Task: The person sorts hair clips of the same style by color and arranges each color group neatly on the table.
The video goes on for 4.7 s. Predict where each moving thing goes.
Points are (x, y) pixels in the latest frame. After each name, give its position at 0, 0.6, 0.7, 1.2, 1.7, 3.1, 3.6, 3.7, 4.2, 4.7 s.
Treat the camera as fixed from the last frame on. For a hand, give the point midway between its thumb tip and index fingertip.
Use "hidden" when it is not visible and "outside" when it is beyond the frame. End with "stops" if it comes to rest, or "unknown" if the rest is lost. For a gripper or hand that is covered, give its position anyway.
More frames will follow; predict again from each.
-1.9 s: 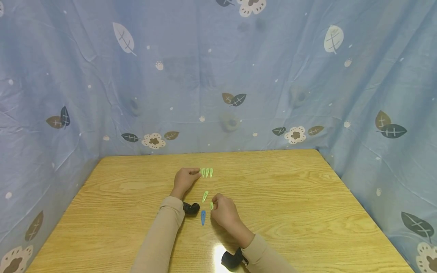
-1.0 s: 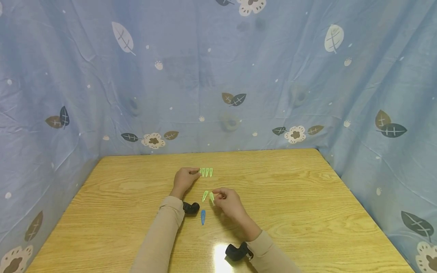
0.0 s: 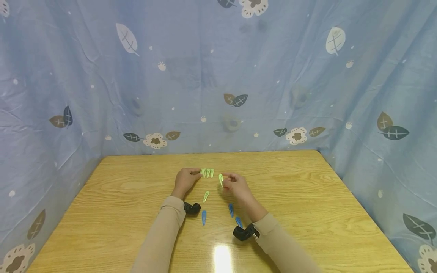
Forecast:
light green snap hair clip: (221, 180) (219, 173) (219, 173) (216, 172) stops
right hand: (223, 179) (222, 172) (221, 172) (219, 171) (218, 172) (220, 174) (218, 180) (217, 181) (211, 191) (208, 196)

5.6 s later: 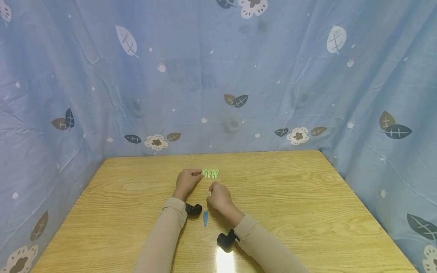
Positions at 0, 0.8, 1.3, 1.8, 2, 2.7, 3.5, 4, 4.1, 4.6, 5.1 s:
light green snap hair clip: (210, 194) (214, 190) (221, 186) (224, 182) (223, 178) (221, 174) stops
right hand: (211, 197) (214, 190) (222, 185) (224, 180) (224, 175) (223, 172) (221, 173) (222, 172) (223, 171) (226, 171) (237, 183)

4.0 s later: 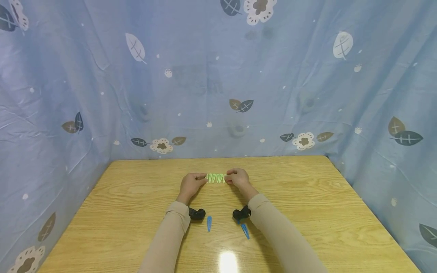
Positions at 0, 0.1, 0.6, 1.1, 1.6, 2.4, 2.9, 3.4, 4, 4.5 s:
left hand: (208, 178) (208, 178) (208, 178) (204, 182) (207, 211) (210, 223) stops
right hand: (227, 176) (227, 176) (230, 175) (242, 188) (249, 214) (248, 231) (245, 232) stops

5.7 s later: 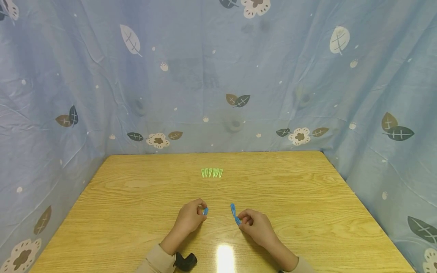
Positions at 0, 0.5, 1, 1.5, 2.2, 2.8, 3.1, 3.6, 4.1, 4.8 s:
blue snap hair clip: (206, 212) (206, 210) (205, 208) (205, 205) (200, 193) (202, 184) stops
left hand: (207, 215) (206, 212) (206, 209) (206, 206) (201, 192) (203, 182) stops

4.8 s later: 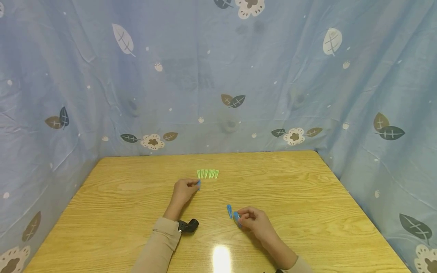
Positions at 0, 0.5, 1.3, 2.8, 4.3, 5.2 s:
blue snap hair clip: (236, 218) (238, 211) (222, 192) (203, 183) stops
right hand: (239, 219) (240, 213) (224, 193) (205, 186) (219, 187) (233, 208)

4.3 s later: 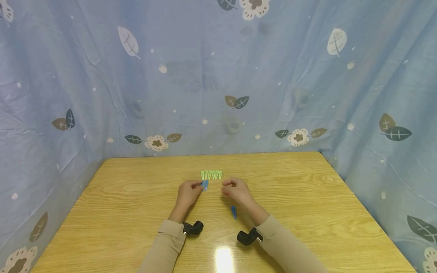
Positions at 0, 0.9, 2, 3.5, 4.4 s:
blue snap hair clip: (234, 212) (234, 212) (234, 209) (227, 199) (211, 186)
right hand: (223, 188) (237, 209) (235, 212) (229, 199) (212, 185)

